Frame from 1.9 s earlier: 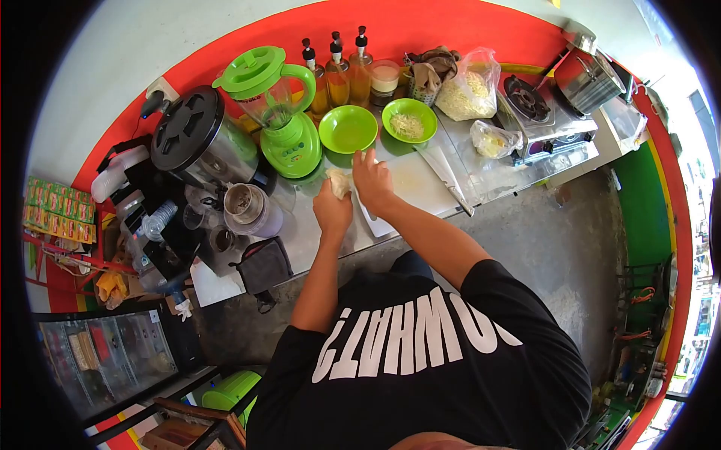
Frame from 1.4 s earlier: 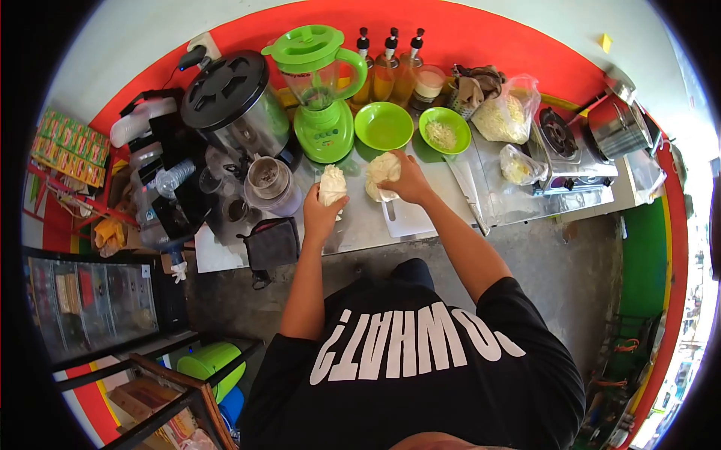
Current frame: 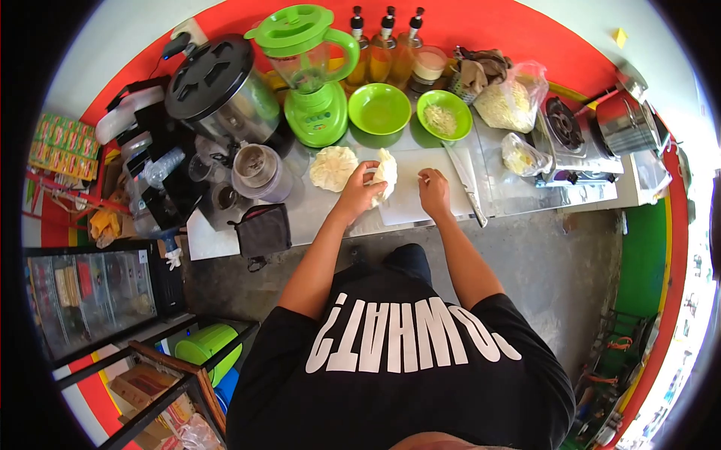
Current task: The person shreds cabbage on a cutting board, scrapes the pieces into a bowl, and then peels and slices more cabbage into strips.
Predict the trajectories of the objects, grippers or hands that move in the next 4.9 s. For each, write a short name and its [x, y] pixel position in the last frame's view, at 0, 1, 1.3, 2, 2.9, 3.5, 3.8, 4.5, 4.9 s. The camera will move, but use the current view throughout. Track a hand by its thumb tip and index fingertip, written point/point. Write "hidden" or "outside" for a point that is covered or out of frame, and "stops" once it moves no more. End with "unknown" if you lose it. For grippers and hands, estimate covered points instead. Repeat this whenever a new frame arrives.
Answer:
large kitchen knife: [465, 183] [468, 179] [466, 173] [476, 185] [455, 185] [456, 186] [460, 187] [440, 189] [439, 192]
bunch of cabbage leaves: [384, 174] [398, 181] [388, 177] [433, 184] [409, 181] [415, 162] [436, 172] [416, 184] [422, 180]
left hand: [385, 183]/[378, 165] [432, 195]/[438, 183] [401, 188]/[391, 165] [432, 181]/[425, 160] [413, 174]/[396, 153] [432, 176]/[409, 152] [447, 167]/[440, 159] [418, 185]/[393, 170] [429, 190]/[430, 178]
right hand: [421, 179]/[420, 175] [469, 209]/[476, 193] [475, 204]/[475, 192] [485, 207]/[487, 204] [470, 212]/[473, 206] [466, 212]/[468, 209] [469, 213]/[470, 210] [451, 216]/[458, 214] [447, 216]/[454, 216]

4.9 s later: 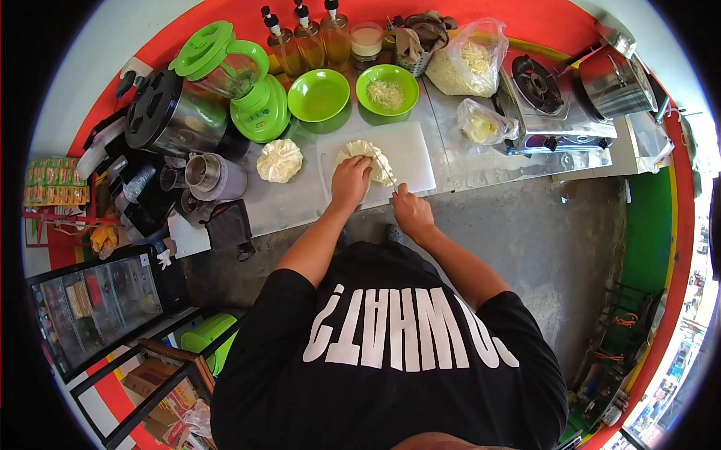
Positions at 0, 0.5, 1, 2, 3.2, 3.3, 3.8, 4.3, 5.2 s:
large kitchen knife: [383, 171] [385, 175] [382, 171] [382, 161] [373, 172] [371, 168] [376, 177] [374, 163] [368, 173]
left hand: [372, 171]/[371, 158] [374, 172]/[370, 169] [370, 171]/[371, 170] [372, 174]/[371, 166] [365, 175]/[365, 170] [366, 175]/[365, 170] [366, 175]/[364, 168] [360, 178]/[364, 166] [359, 182]/[356, 172]
right hand: [393, 196]/[402, 195] [389, 201]/[399, 202] [391, 200]/[396, 199] [394, 185]/[398, 182] [385, 201]/[390, 198] [383, 196]/[387, 194] [394, 208]/[398, 204] [388, 193]/[397, 189] [380, 208]/[385, 203]

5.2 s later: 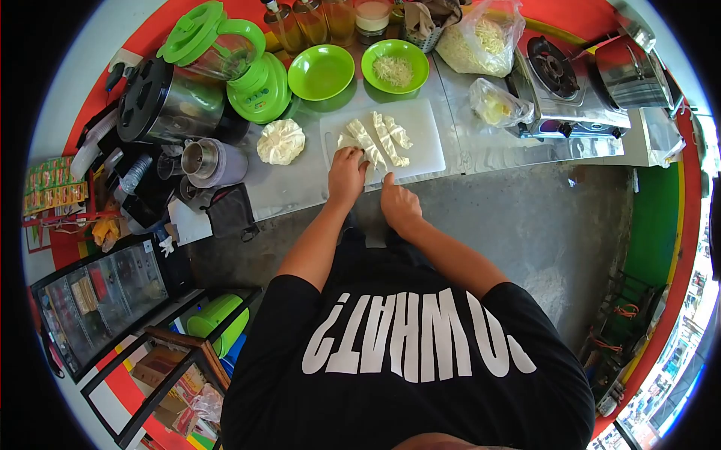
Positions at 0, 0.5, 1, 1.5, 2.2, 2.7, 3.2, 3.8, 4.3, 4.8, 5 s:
large kitchen knife: [375, 154] [369, 142] [372, 145] [357, 165] [349, 162] [350, 163] [379, 147] [422, 136] [413, 136] [408, 131] [408, 131]
left hand: [365, 163]/[362, 152] [359, 163]/[360, 150] [342, 165]/[341, 148] [354, 172]/[341, 153] [353, 173]/[341, 153] [353, 175]/[341, 154] [339, 172]/[334, 160] [339, 155]/[336, 147] [343, 138]/[338, 128] [353, 124]/[353, 119] [351, 128]/[352, 122]
right hand: [388, 191]/[392, 185] [381, 172]/[384, 168] [380, 173]/[389, 168] [379, 191]/[383, 184] [369, 187]/[371, 180] [374, 194]/[376, 184] [385, 179]/[395, 172] [433, 162]/[440, 155] [431, 167]/[439, 156] [420, 155]/[428, 142] [400, 166]/[406, 155]

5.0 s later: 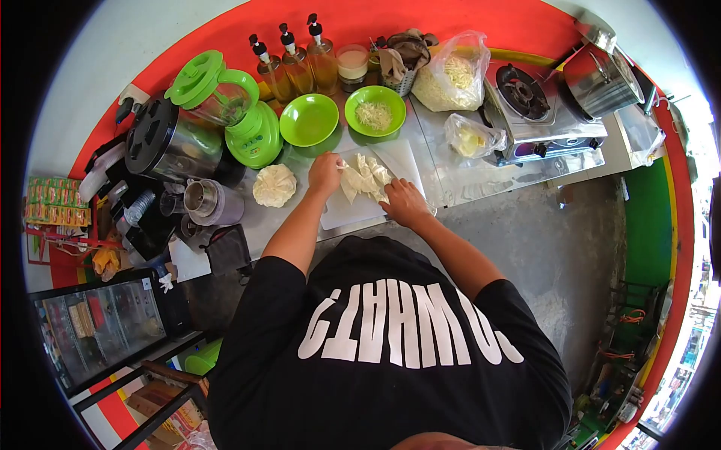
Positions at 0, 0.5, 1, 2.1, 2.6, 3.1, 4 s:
large kitchen knife: [391, 171] [391, 171] [391, 171] [400, 177] [414, 178] [391, 185] [387, 191]
bunch of cabbage leaves: [360, 179] [332, 170] [266, 181] [273, 178] stops
small cabbage strip: [381, 172] [381, 172] [381, 172] [381, 172] [385, 180] [375, 184] [375, 186]
left hand: [338, 171]/[339, 165] [316, 176]/[313, 169] [258, 187]/[250, 180] [361, 186]/[364, 184] [381, 177]/[383, 172] [375, 181]/[375, 178] [373, 184]/[375, 182]
right hand: [384, 204]/[389, 193] [363, 185]/[368, 178] [274, 193]/[277, 184] [410, 206]/[418, 191] [418, 206]/[424, 202] [402, 213]/[411, 212] [393, 210]/[400, 211]

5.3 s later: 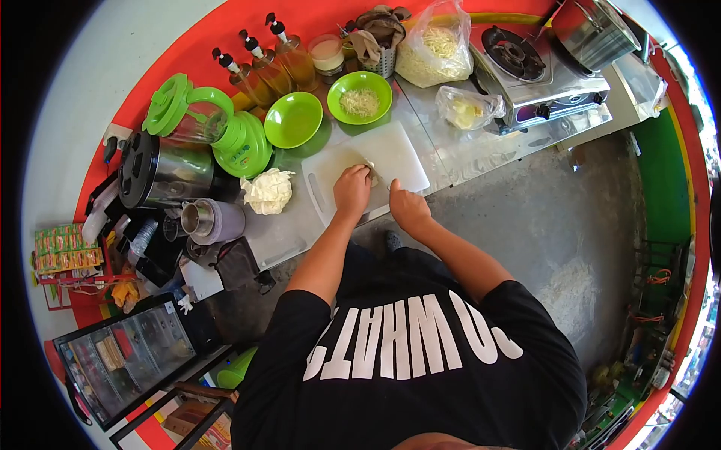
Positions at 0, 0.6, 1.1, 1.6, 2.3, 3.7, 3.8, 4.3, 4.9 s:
large kitchen knife: [381, 177] [370, 164] [368, 161] [367, 162] [367, 164] [363, 161] [361, 160] [365, 171] [368, 173]
small cabbage strip: [367, 174] [369, 176] [364, 174] [363, 178] [364, 176] [359, 175] [359, 175] [350, 186] [344, 179]
left hand: [367, 175]/[368, 171] [366, 177]/[367, 171] [368, 180]/[362, 165] [364, 179]/[362, 168] [362, 179]/[362, 171] [358, 182]/[362, 171] [357, 181]/[362, 172] [346, 187]/[340, 178] [343, 181]/[338, 168]
right hand: [396, 196]/[400, 193] [389, 190]/[393, 186] [388, 186]/[392, 182] [386, 188]/[391, 183] [385, 196]/[388, 186] [379, 195]/[384, 186] [378, 192]/[382, 185] [385, 198]/[395, 191] [384, 204]/[396, 197]

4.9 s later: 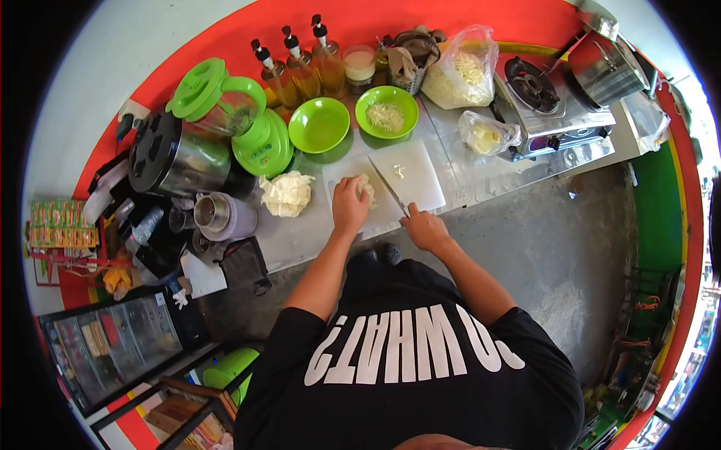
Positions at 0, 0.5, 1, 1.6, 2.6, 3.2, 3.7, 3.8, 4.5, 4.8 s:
right hand: [403, 218]/[414, 213] [391, 225]/[402, 219] [386, 222]/[396, 217] [381, 218]/[392, 217] [381, 216]/[391, 215] [381, 218]/[388, 214] [379, 212]/[387, 209] [380, 213]/[388, 210] [381, 220]/[387, 214] [375, 219]/[385, 219]

